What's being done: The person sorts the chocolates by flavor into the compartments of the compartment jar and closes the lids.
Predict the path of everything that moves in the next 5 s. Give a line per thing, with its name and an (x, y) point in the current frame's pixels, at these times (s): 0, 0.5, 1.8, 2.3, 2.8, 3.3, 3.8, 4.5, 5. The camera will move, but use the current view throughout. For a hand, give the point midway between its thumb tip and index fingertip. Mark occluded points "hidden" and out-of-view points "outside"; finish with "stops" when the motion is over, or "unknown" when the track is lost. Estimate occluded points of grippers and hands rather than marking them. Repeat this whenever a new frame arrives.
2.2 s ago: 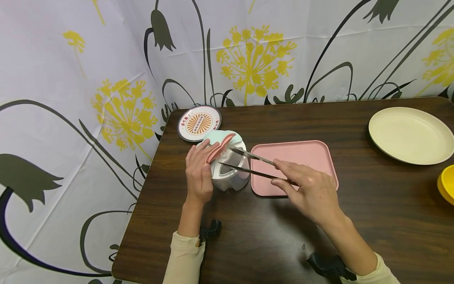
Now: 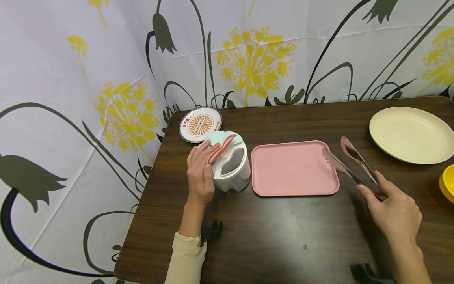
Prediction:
metal serving tongs: (365, 177) (381, 186) stops
right hand: (357, 178) (371, 182) (372, 185) (372, 185) (373, 184) (358, 171) (299, 170) (247, 158) (232, 149)

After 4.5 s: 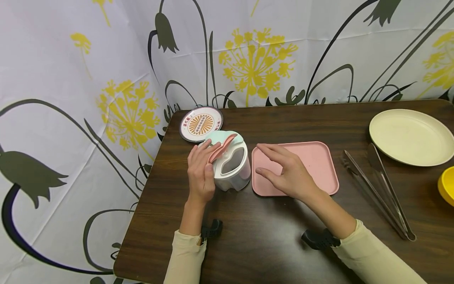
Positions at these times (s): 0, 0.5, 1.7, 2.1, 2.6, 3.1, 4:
pink hinged lid of the compartment jar: hidden (223, 148) (226, 153) (229, 157) (230, 159) stops
right hand: (248, 157) (233, 148) (231, 150) (232, 153) (233, 155) stops

